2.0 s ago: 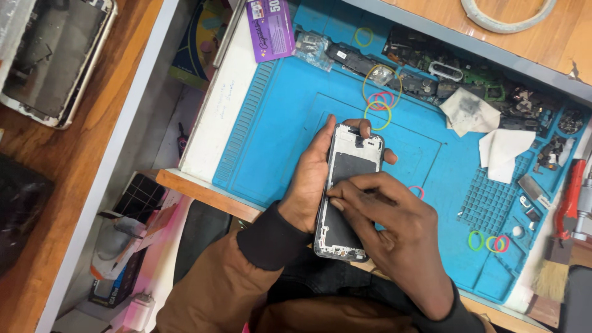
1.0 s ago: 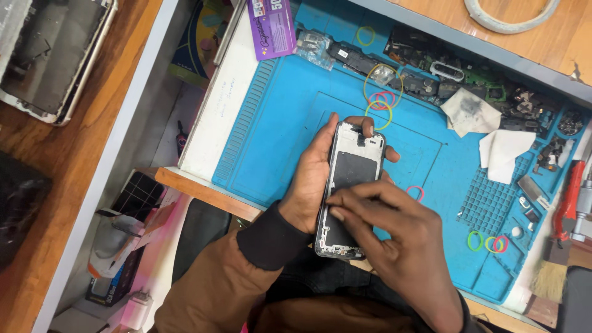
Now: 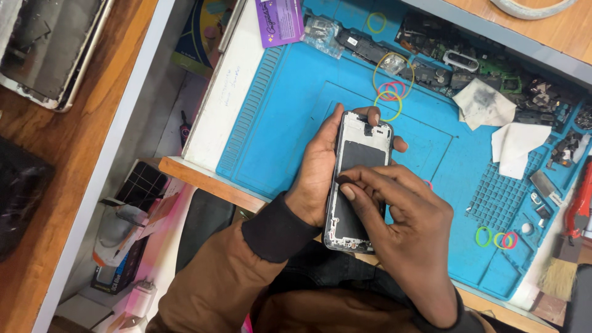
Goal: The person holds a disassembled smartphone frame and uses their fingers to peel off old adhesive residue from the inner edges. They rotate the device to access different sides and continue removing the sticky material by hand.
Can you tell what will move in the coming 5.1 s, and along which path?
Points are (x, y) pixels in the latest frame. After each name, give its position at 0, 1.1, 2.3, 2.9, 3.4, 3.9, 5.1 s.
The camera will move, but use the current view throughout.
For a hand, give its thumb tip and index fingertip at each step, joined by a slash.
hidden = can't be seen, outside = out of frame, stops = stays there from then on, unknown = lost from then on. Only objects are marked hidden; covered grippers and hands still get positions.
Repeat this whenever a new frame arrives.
left hand: (336, 103)/(373, 121) (334, 101)/(370, 124) (327, 99)/(361, 119) (330, 98)/(364, 120) (328, 98)/(363, 119) stops
right hand: (348, 190)/(351, 169) (341, 210)/(339, 189) (338, 232)/(330, 214) (344, 217)/(344, 198) (341, 223)/(339, 206) (348, 225)/(343, 207) (340, 243)/(332, 226)

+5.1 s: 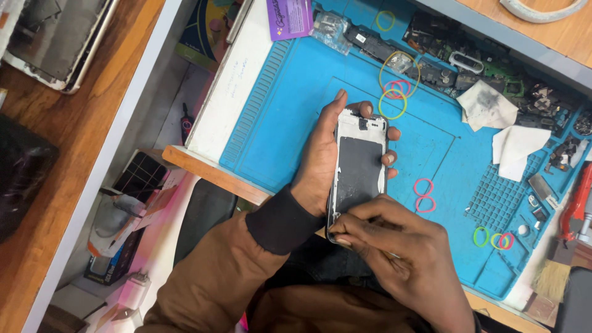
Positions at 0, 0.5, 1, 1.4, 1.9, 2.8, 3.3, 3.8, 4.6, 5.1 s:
disassembled smartphone frame: (357, 177) (362, 183) (375, 221) (455, 167) (428, 166) (435, 175) (435, 170) (435, 169) (434, 174) (432, 174)
left hand: (339, 91)/(366, 118) (347, 93)/(380, 121) (371, 113)/(428, 124) (444, 225)/(399, 97) (445, 209)/(407, 121) (440, 203)/(420, 146) (438, 201)/(417, 155) (439, 202)/(420, 148) (438, 211)/(420, 146) (447, 212)/(422, 148)
right hand: (345, 238)/(338, 221) (370, 223)/(361, 210) (427, 170)/(410, 184) (547, 148)/(514, 151) (471, 164)/(470, 158) (401, 169)/(413, 148) (407, 177)/(416, 155) (391, 176)/(400, 156) (399, 179)/(402, 158) (449, 174)/(448, 150)

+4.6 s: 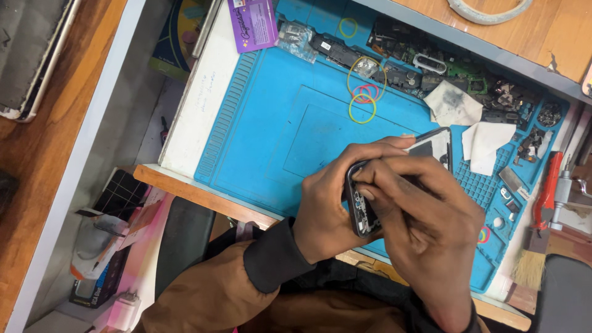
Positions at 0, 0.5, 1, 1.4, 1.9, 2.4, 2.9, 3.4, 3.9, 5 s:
disassembled smartphone frame: (402, 179) (400, 179) (401, 180) (400, 181) (393, 175) (394, 180) (391, 178) (390, 169) (393, 179) (406, 195)
small black pry pick: hidden hidden hidden hidden (500, 143) (397, 156) (388, 157) (344, 172) (358, 170) (372, 180)
left hand: (409, 215)/(386, 153) (418, 216)/(388, 155) (411, 232)/(381, 157) (414, 227)/(384, 149) (414, 221)/(379, 139) (412, 218)/(380, 125) (410, 216)/(377, 123) (388, 190)/(377, 147) (404, 202)/(380, 151) (408, 237)/(396, 163)
right hand: (369, 185)/(369, 165) (417, 178)/(415, 154) (579, 161)/(571, 161) (542, 158)/(520, 160) (496, 154)/(492, 133) (400, 168)/(411, 147) (389, 171)/(404, 153) (348, 182)/(360, 161) (363, 177)/(367, 158) (383, 184)/(384, 163)

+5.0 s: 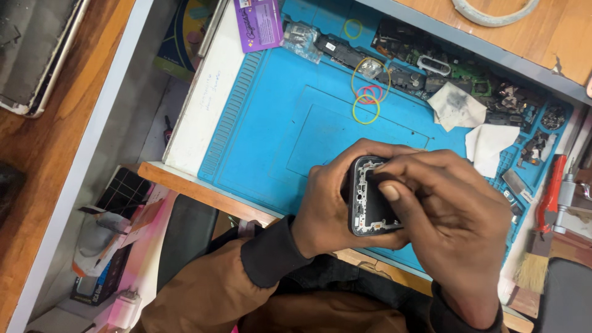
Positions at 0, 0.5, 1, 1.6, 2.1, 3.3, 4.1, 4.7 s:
small black pry pick: (376, 177) (394, 178) (412, 180) hidden hidden hidden hidden hidden
left hand: (411, 234)/(399, 160) (414, 237)/(403, 161) (416, 242)/(404, 160) (416, 253)/(407, 168) (413, 248)/(405, 166) (412, 244)/(403, 165) (410, 247)/(404, 168) (407, 250)/(398, 172)
right hand: (386, 181)/(388, 160) (381, 189)/(384, 165) (420, 184)/(429, 153) (502, 176)/(506, 163) (385, 206)/(383, 187) (383, 192)/(393, 169) (383, 201)/(380, 185) (374, 209)/(377, 186)

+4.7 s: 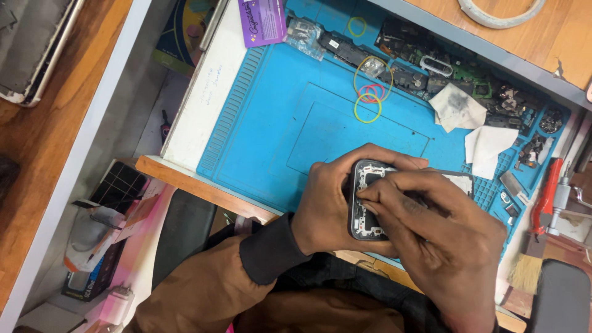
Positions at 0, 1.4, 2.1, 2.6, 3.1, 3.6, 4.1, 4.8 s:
small black pry pick: hidden hidden hidden (427, 174) (443, 184) (461, 196) (454, 187) (450, 185)
right hand: (379, 205)/(382, 182) (378, 199)/(383, 178) (388, 197)/(394, 172) (422, 177)/(428, 153) (479, 178)/(478, 195) (384, 198)/(422, 149) (387, 183)/(419, 141) (383, 193)/(413, 141)

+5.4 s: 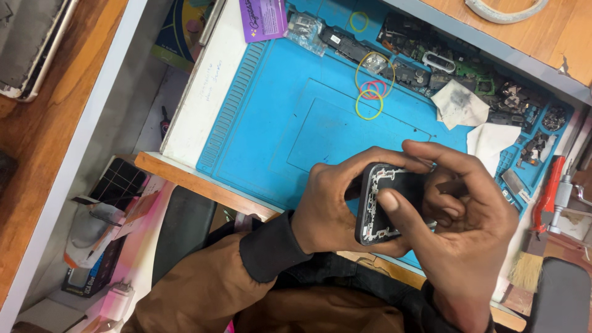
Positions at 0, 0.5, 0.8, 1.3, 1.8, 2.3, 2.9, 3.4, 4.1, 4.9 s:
small black pry pick: (453, 188) (453, 195) (453, 194) (455, 192) (482, 173) (398, 175) (379, 179) hidden hidden hidden
right hand: (383, 194)/(416, 146) (388, 199)/(424, 151) (386, 194)/(422, 149) (381, 198)/(417, 145) (482, 172)/(456, 161) (402, 191)/(418, 162) (392, 188)/(400, 166) (386, 188)/(392, 169) (384, 190)/(389, 170) (388, 190)/(394, 168)

